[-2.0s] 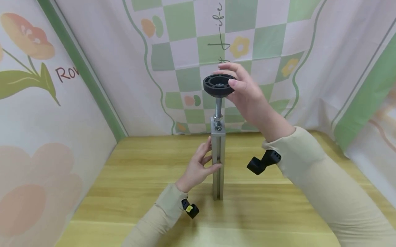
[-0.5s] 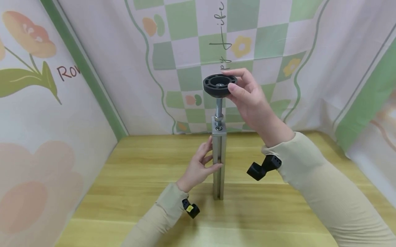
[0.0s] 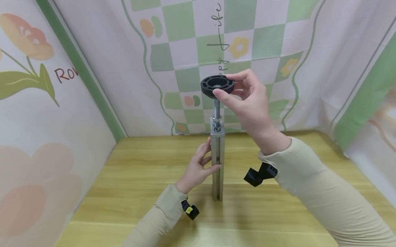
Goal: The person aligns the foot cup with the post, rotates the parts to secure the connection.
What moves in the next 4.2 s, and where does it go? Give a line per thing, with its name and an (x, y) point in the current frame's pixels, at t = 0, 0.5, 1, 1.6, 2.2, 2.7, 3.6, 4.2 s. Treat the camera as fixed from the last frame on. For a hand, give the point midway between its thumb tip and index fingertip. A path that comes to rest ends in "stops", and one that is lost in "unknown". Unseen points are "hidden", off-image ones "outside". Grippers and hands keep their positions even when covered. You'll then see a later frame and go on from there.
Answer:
right hand: (228, 85) (228, 84) (231, 74) (229, 79) (231, 83) (228, 89) (234, 73) (229, 76)

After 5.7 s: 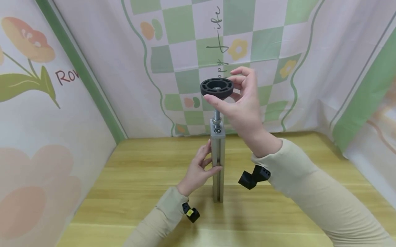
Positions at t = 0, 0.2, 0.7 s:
right hand: (227, 85) (230, 77) (229, 75)

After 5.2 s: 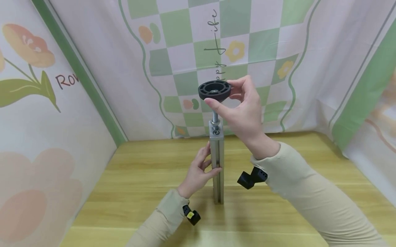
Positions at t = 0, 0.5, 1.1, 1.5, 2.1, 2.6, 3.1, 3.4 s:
right hand: (225, 93) (230, 86) (221, 88) (224, 88) (226, 90) (224, 92) (228, 78) (225, 82)

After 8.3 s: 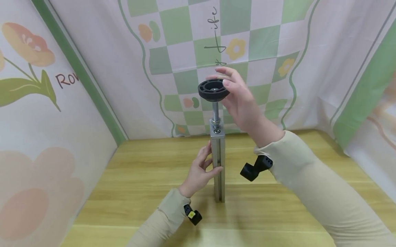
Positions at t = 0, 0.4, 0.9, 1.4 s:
right hand: (226, 75) (227, 79) (226, 83) (226, 86)

